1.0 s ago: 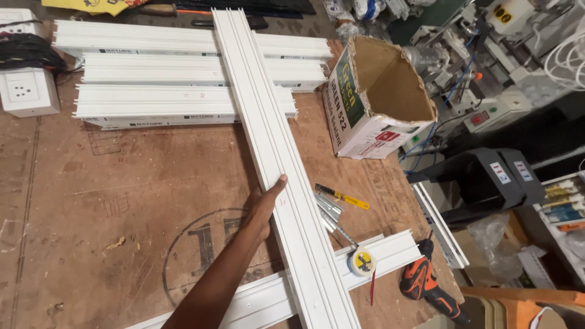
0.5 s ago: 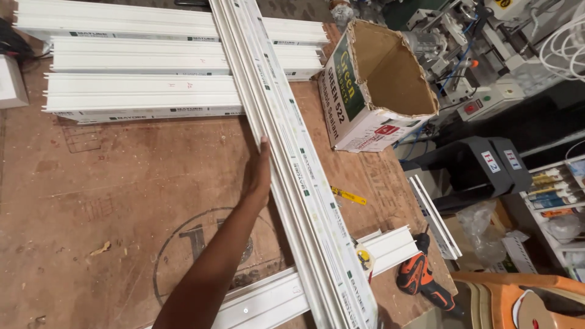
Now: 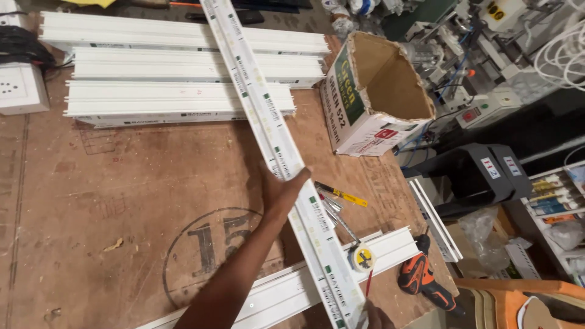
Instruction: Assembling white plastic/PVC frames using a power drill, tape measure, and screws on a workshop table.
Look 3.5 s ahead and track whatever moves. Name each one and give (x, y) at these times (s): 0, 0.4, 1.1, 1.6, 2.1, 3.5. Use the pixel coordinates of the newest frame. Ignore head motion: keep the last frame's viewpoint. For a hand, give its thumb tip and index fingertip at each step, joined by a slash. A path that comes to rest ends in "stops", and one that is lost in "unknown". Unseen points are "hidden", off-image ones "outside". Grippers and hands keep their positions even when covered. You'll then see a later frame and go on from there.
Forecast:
long white PVC profile: (288, 169) (274, 176) (264, 180) (277, 204) (283, 213) (283, 213)
left hand: (309, 169)/(274, 158) (271, 181)/(251, 173) (239, 199)/(226, 185) outside outside outside
right hand: (363, 315)/(372, 304) outside/(349, 289) outside/(338, 286) outside/(351, 325) outside outside

